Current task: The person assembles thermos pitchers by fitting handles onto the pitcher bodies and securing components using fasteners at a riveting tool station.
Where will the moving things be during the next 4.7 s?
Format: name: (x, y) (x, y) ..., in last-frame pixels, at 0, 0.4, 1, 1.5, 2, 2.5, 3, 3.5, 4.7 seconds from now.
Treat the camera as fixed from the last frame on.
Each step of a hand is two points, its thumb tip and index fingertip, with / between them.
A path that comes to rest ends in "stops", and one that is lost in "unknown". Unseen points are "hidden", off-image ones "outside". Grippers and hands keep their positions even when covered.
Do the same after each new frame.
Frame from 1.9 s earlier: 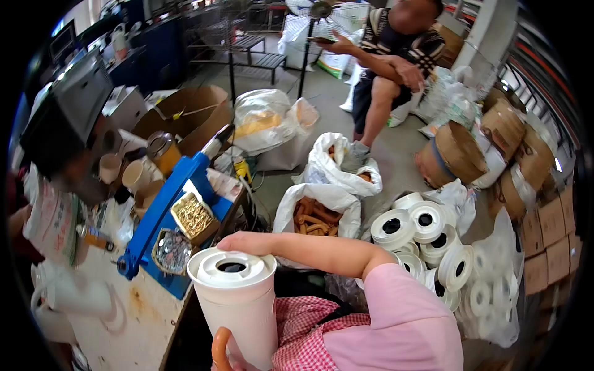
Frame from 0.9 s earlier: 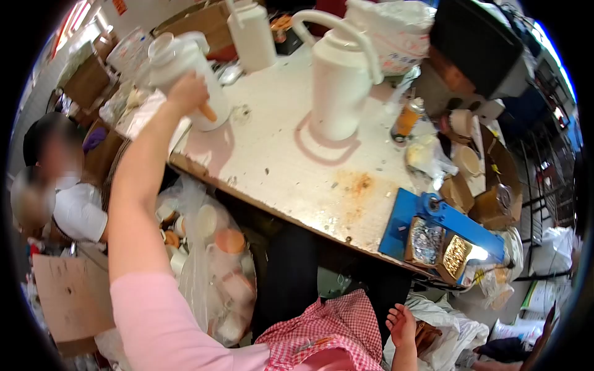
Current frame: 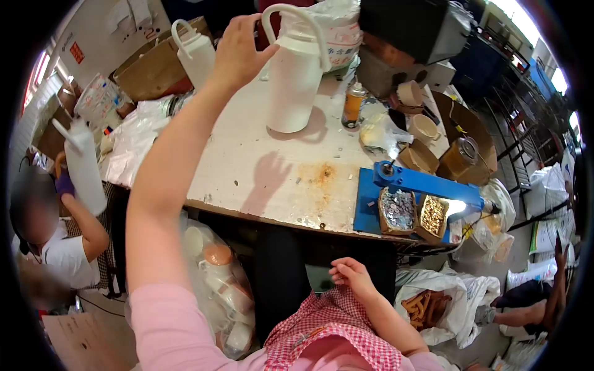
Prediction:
white thermos pitcher body: (294, 82) (287, 91) (296, 276) (321, 288) (325, 291) (330, 292) stops
small brass rivet: hidden hidden hidden hidden (435, 209) (399, 164) stops
left hand: (276, 51)/(262, 19) (273, 43)/(271, 37) (210, 259)/(214, 237) (286, 278)/(282, 257) (287, 277)/(282, 253) (291, 277)/(285, 252) (289, 279)/(284, 253) (291, 274)/(284, 252) (295, 267)/(289, 246)
right hand: (340, 265)/(334, 263) (344, 275)/(338, 274) (372, 281)/(369, 279) (439, 225)/(439, 225) (437, 211)/(436, 211) (406, 170)/(404, 166) (398, 156)/(394, 153) (404, 196)/(403, 193) (406, 177)/(408, 173)

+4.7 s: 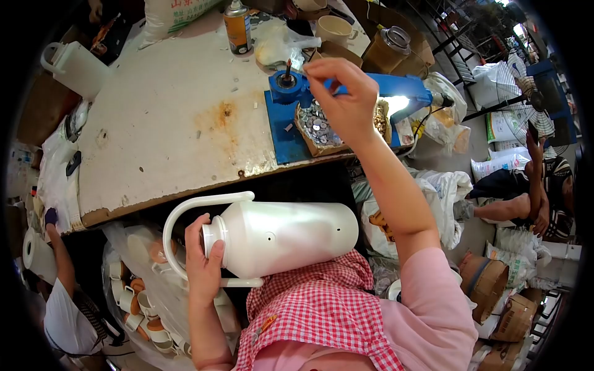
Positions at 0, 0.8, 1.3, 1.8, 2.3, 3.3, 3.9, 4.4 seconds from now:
white thermos pitcher body: (283, 237) (281, 236) (198, 207) (254, 89) (322, 85) (324, 84) (333, 92) (333, 90)
small silver washer: (303, 68) (288, 61) (289, 63) hidden hidden hidden hidden hidden
left hand: (221, 242)/(206, 218) (213, 235)/(205, 218) (104, 254)/(113, 241) (130, 117)/(143, 109) (217, 86)/(224, 87) (225, 81)/(230, 82) (229, 80)/(223, 66) (290, 59)/(284, 46)
right hand: (313, 81)/(314, 75) (300, 69)/(300, 66) (291, 167)/(283, 158) (344, 73)/(342, 64) (402, 87)/(399, 76) (403, 89)/(400, 78) (397, 91)/(391, 85) (401, 208)/(397, 210)

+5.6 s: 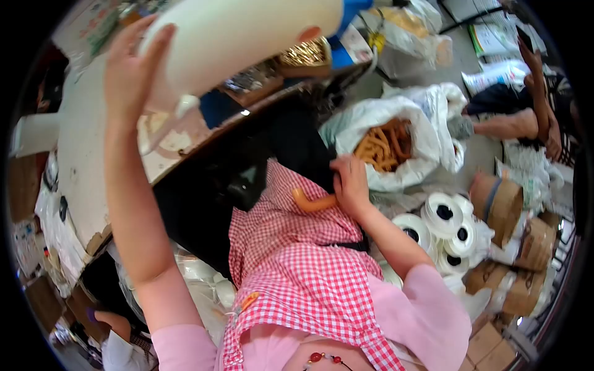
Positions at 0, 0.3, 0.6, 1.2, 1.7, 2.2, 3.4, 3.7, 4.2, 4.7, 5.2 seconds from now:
white thermos pitcher body: (237, 37) (213, 31) (192, 48) (170, 68) (171, 66) (168, 64) (208, 46) (207, 48) (212, 44) (225, 18) (231, 18)
curved orange handle: (314, 202) (308, 169) (242, 25) (197, 14) (182, 1) (178, 5) (141, 22) (140, 26) (143, 34) outside outside
left hand: (169, 28)/(156, 20) (168, 37)/(149, 25) (165, 44)/(148, 31) (156, 50)/(140, 35) (156, 51)/(141, 36) (158, 45)/(144, 33) (160, 43)/(141, 25) (159, 45)/(140, 24) (159, 46)/(141, 23) (169, 12)/outside outside
right hand: (335, 182)/(334, 168) (317, 185)/(314, 165) (223, 49)/(218, 24) (138, 20)/(161, 17) (135, 27)/(158, 11) (143, 22)/(162, 14) (134, 47)/(154, 18) (135, 48)/(156, 19) (137, 46)/(154, 21) outside outside

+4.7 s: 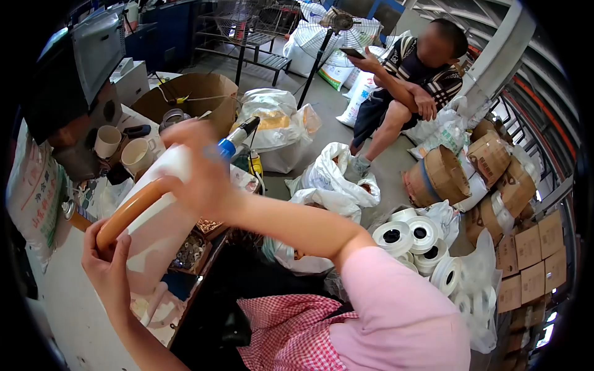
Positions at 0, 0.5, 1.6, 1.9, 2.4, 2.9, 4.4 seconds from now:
white thermos pitcher body: (156, 227) (159, 224) (184, 359) (185, 357) (183, 356) (177, 362) (189, 347)
curved orange handle: (130, 210) (118, 182) (135, 368) (137, 369) outside outside (148, 365)
small brass rivet: hidden hidden (204, 214) (201, 206) (180, 233) (115, 259) (114, 254)
left hand: (120, 233)/(108, 220) (112, 202)/(104, 213) outside outside outside outside outside
right hand: (161, 176)/(165, 148) (193, 171)/(189, 169) (207, 214)/(206, 212) (209, 217)/(209, 214) (184, 234)/(182, 229) (114, 253)/(110, 250) (179, 257)/(181, 257)

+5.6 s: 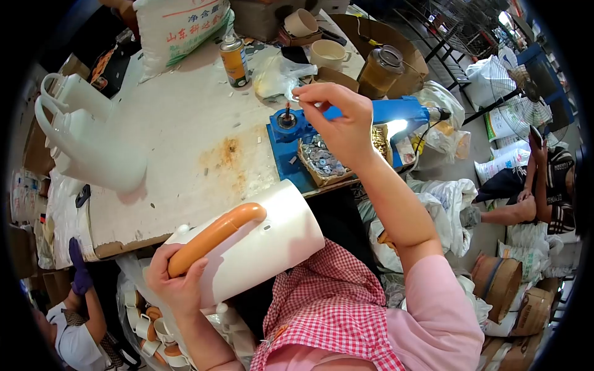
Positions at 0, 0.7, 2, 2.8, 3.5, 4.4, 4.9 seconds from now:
white thermos pitcher body: (249, 244) (233, 244) (267, 134) (276, 147) (274, 148) (284, 156) (273, 259)
curved orange handle: (213, 235) (183, 225) (229, 77) (245, 90) (252, 92) (255, 95) (193, 278)
left hand: (205, 258)/(182, 250) (171, 252)/(154, 247) (228, 89)/(212, 90) (290, 93)/(273, 94) (295, 100)/(279, 95) (288, 100)/(270, 92) (221, 267)/(210, 244)
right hand: (307, 104)/(305, 99) (318, 135)/(313, 132) (317, 117)/(310, 105) (316, 113)/(308, 100) (318, 113)/(307, 102) (325, 121)/(318, 114) (447, 252)/(450, 247)

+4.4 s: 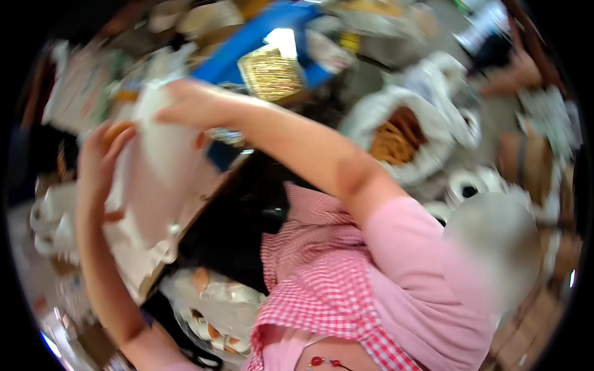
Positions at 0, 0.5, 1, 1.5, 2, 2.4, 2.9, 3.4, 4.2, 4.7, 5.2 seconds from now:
white thermos pitcher body: (158, 167) (223, 246) (286, 217) (265, 240) (258, 238) (291, 238) (295, 244) (125, 340) hidden hidden (133, 350)
white thermos pitcher body: (63, 237) (63, 237) (63, 237) (63, 237) (63, 237) (63, 237) (63, 237) (63, 237) (78, 241) (94, 270) (256, 252)
curved orange handle: (110, 148) (142, 290) (250, 250) (256, 266) (270, 261) (267, 276) (280, 260) (133, 320) hidden hidden hidden
round white base cap with black center: hidden hidden (482, 182) (296, 169) (282, 183) (314, 170) (330, 178) (142, 290) hidden hidden hidden
left hand: (129, 130)/(124, 128) (154, 276)/(151, 260) (264, 261)/(252, 239) (268, 275)/(253, 259) (280, 276)/(263, 260) (274, 286)/(249, 260) (275, 273)/(269, 253) (128, 326)/(122, 323) (58, 249)/(51, 245) (70, 258)/(59, 246) (187, 294)/(171, 279)
right hand: (159, 120)/(168, 109) (438, 154)/(442, 145) (495, 183)/(491, 174) (327, 218)/(305, 159) (298, 214)/(289, 177) (305, 120)/(290, 124) (275, 164)/(247, 151) (302, 131)/(288, 135) (264, 208)/(259, 204) (250, 232)/(248, 229) (296, 199)/(296, 196)

